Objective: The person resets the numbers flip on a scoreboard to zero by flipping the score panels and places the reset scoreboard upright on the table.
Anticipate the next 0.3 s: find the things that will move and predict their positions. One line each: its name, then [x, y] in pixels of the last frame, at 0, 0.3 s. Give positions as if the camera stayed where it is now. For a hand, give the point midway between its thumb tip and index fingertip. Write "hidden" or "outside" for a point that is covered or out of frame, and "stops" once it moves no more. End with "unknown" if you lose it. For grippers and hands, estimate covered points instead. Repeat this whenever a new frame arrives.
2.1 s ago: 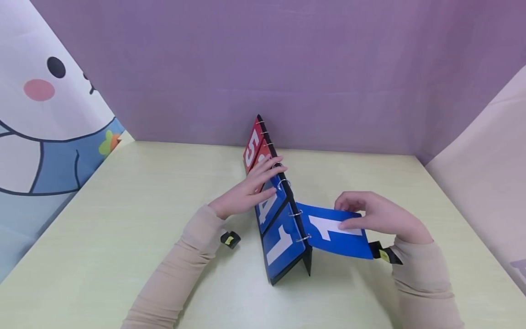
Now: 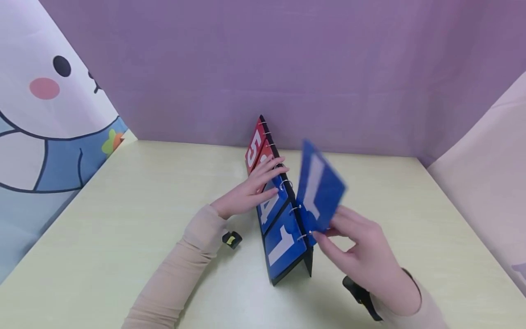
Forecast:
blue score card with 1 and 0: [318, 192] [268, 211]
right hand: [309, 223] [298, 236]

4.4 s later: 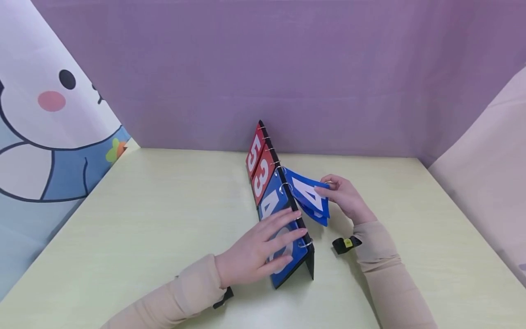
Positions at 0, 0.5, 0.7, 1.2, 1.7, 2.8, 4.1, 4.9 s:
blue score card with 4 and 3: [307, 194] [315, 187] [319, 181] [322, 161] [318, 153] [250, 199] [273, 203] [273, 203]
right hand: [315, 188] [326, 175] [336, 164] [324, 162] [299, 173] [279, 193] [291, 192] [299, 198]

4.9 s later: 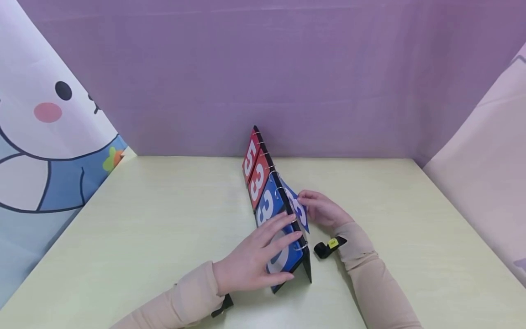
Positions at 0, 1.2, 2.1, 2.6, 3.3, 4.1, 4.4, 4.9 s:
blue score card with 3 and 2: [296, 206] [309, 194] [315, 162] [302, 150] [287, 149] [245, 196] [254, 205] [268, 206]
right hand: [296, 201] [315, 185] [320, 158] [288, 174] [281, 180] [277, 194] stops

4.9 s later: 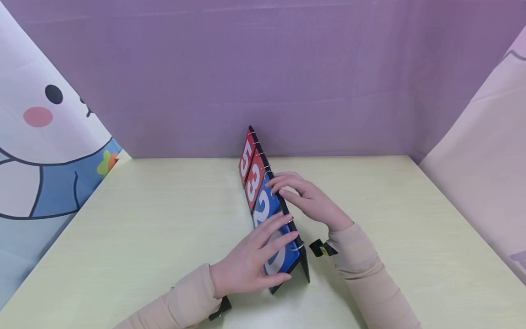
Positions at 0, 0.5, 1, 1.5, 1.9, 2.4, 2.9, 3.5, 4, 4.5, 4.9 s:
blue score card with 2 and 1: hidden hidden hidden [291, 206] [295, 202] [295, 199] [299, 196] [311, 182] [312, 169] [311, 160] [306, 155]
right hand: [274, 192] [282, 183] [280, 197] [287, 200] [295, 194] [297, 191] [303, 187] [328, 166] [334, 149] [306, 166] [289, 175]

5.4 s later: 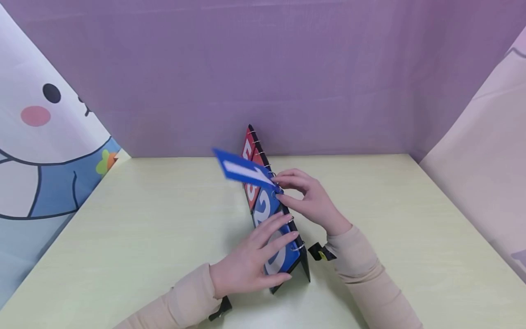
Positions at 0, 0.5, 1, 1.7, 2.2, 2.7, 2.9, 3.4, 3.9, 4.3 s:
blue score card with 2 and 1: [245, 171] [238, 202] [258, 207] [265, 207] stops
blue score card with 1 and 0: hidden hidden hidden hidden hidden hidden hidden [290, 198] [301, 190] [305, 183]
right hand: [273, 189] [272, 195] [273, 197] [290, 191] [293, 199] [294, 197] [292, 199] [297, 198] [314, 187] [329, 170]

